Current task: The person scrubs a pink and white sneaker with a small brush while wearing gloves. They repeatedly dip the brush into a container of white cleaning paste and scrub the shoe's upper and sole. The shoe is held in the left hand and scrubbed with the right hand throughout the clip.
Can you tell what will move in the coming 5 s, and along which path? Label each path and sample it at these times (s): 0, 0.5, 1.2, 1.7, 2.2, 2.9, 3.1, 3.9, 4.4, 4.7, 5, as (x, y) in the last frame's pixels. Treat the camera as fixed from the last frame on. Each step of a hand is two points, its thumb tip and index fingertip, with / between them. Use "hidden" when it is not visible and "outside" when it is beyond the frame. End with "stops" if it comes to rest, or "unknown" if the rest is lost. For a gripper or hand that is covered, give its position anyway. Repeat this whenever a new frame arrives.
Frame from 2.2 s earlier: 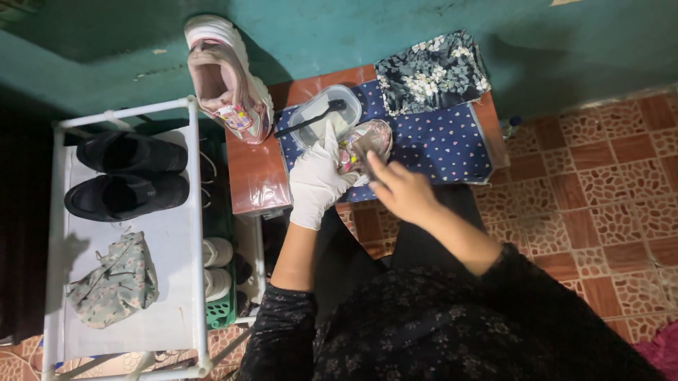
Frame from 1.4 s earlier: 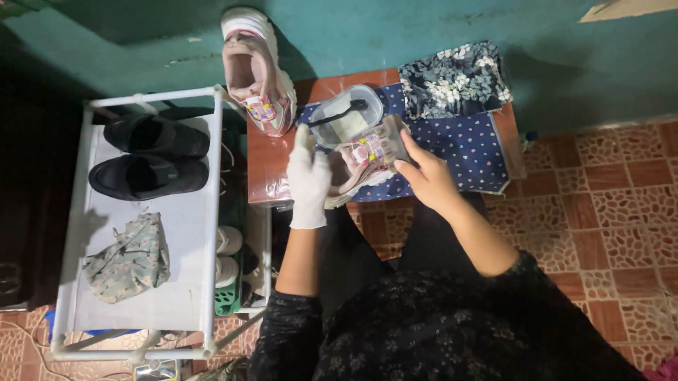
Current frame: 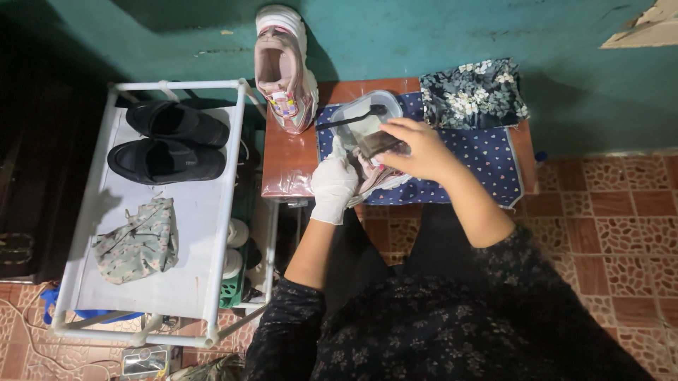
pink and white sneaker: (371, 173) (373, 170) (374, 174) (373, 173) (374, 169) (377, 161) (376, 160) (384, 158) (395, 158) (387, 157) (389, 157)
wooden block scrub brush: (381, 143) (380, 131) (371, 140) (369, 138) (391, 132) (415, 159) (404, 165) (453, 158) (468, 159) (469, 148) (433, 157)
left hand: (351, 159)/(336, 142) (347, 161)/(347, 165) (348, 161)/(345, 164) (350, 160)/(344, 164) (346, 163)/(334, 137) (345, 163)/(345, 167) (345, 164)/(345, 167) (366, 167)/(361, 160) (377, 165)/(370, 129) (361, 152)/(361, 129) (368, 153)/(366, 128)
right hand: (383, 157)/(380, 126) (367, 141)/(383, 128) (353, 151)/(371, 133) (350, 149)/(371, 134) (378, 143)/(395, 127) (402, 177)/(431, 146) (390, 185)/(419, 149) (435, 177)/(475, 147) (450, 179)/(494, 150) (453, 166)/(498, 135) (418, 184)/(445, 142)

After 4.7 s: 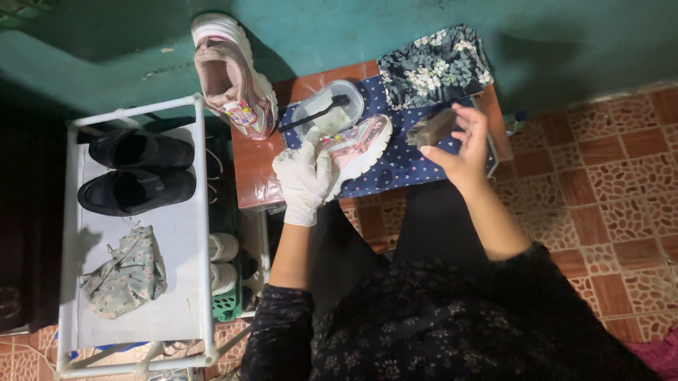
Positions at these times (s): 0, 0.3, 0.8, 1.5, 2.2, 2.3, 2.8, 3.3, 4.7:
wooden block scrub brush: (431, 129) (397, 145) (377, 164) (365, 173) (368, 175) (390, 141) (364, 178) (390, 149) (394, 149)
right hand: (419, 150)/(458, 111) (387, 175)/(406, 127) (365, 189)/(380, 149) (359, 200)/(362, 154) (359, 198)/(363, 152) (378, 159)/(396, 111) (355, 198)/(358, 152) (381, 170)/(395, 120) (386, 178)/(398, 122)

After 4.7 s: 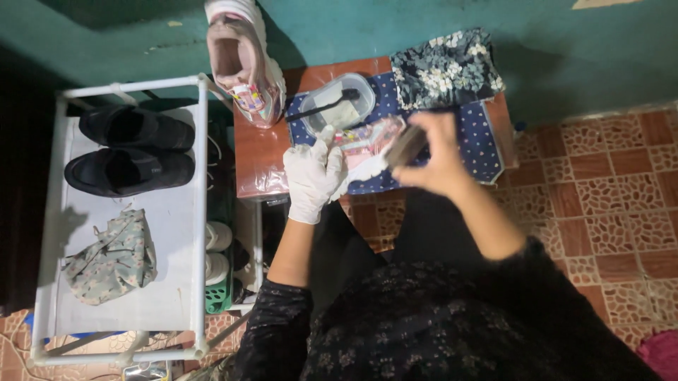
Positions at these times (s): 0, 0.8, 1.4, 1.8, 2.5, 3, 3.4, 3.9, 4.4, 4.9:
wooden block scrub brush: (406, 147) (422, 122) (419, 136) (418, 147) (402, 160) (461, 113) (425, 132) (424, 124) (425, 126) (391, 156)
left hand: (336, 152)/(334, 127) (338, 154)/(338, 129) (345, 160)/(343, 132) (340, 159)/(340, 133) (345, 162)/(344, 144) (344, 157)/(342, 128) (340, 157)/(338, 133) (338, 153)/(338, 128) (337, 157)/(338, 132) (346, 163)/(341, 145)
right hand: (395, 177)/(413, 120) (408, 144)/(431, 93) (408, 163)/(425, 107) (414, 175)/(426, 120) (396, 193)/(408, 135) (455, 123)/(496, 94) (416, 150)/(448, 110) (414, 141)/(453, 94) (417, 143)/(446, 104) (382, 178)/(395, 138)

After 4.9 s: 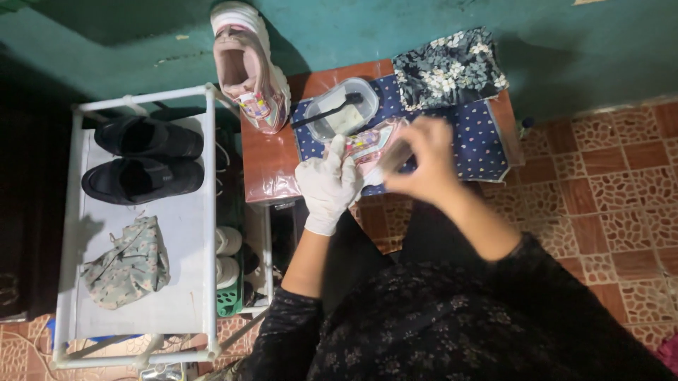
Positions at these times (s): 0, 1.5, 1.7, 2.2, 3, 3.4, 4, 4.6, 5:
wooden block scrub brush: (396, 157) (393, 170) (412, 149) (392, 165) (412, 164) (399, 179) (415, 146) (394, 148) (388, 170)
left hand: (351, 164)/(346, 147) (343, 158)/(338, 134) (347, 158)/(340, 134) (344, 156)/(337, 132) (354, 163)/(345, 135) (347, 160)/(341, 135) stops
right hand: (388, 179)/(399, 139) (382, 193)/(398, 154) (399, 169)/(425, 126) (378, 186)/(396, 149) (402, 189)/(425, 144) (387, 201)/(409, 161) (402, 172)/(435, 128) (381, 174)/(404, 133) (381, 197)/(394, 165)

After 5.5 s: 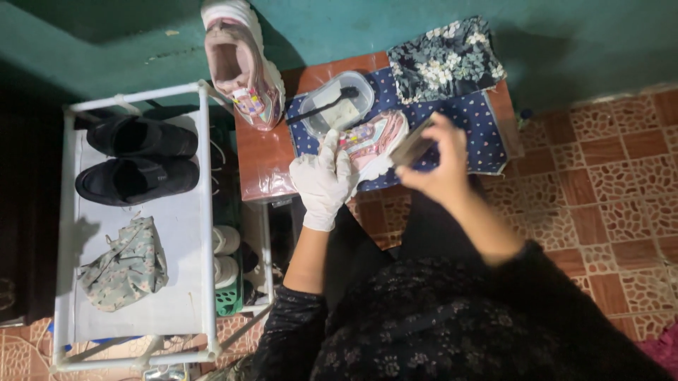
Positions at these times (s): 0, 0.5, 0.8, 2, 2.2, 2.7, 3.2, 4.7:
wooden block scrub brush: (413, 144) (407, 150) (418, 137) (385, 161) (414, 128) (398, 153) (402, 152) (413, 127)
right hand: (398, 168)/(423, 133) (389, 177)/(415, 144) (401, 159)/(427, 124) (376, 190)/(388, 149) (400, 150)/(426, 105) (386, 174)/(405, 138) (394, 172)/(410, 134) (400, 150)/(426, 103)

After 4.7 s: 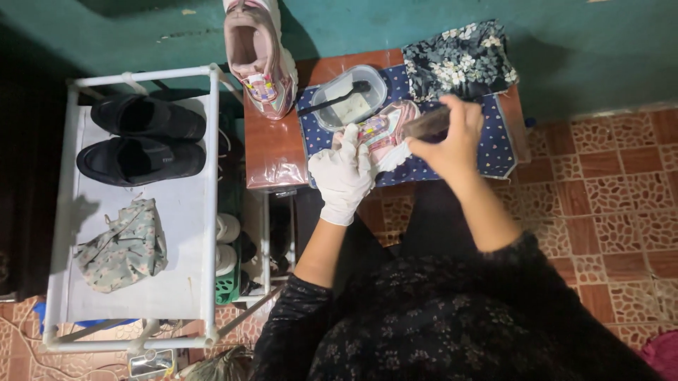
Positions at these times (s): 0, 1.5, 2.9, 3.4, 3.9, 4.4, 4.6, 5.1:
wooden block scrub brush: (427, 124) (448, 114) (402, 157) (389, 171) (430, 134) (405, 162) (400, 160) (417, 147)
left hand: (363, 147)/(353, 125) (363, 148)/(359, 125) (358, 148)/(352, 124) (355, 148)/(349, 125) (361, 146)/(354, 122) (352, 143)/(348, 123) (349, 140)/(344, 121) (360, 148)/(355, 123)
right hand: (412, 146)/(441, 100) (429, 133)/(468, 91) (387, 179)/(406, 146) (376, 188)/(384, 163) (412, 152)/(445, 118) (391, 187)/(412, 151) (383, 182)/(404, 148) (401, 170)/(428, 128)

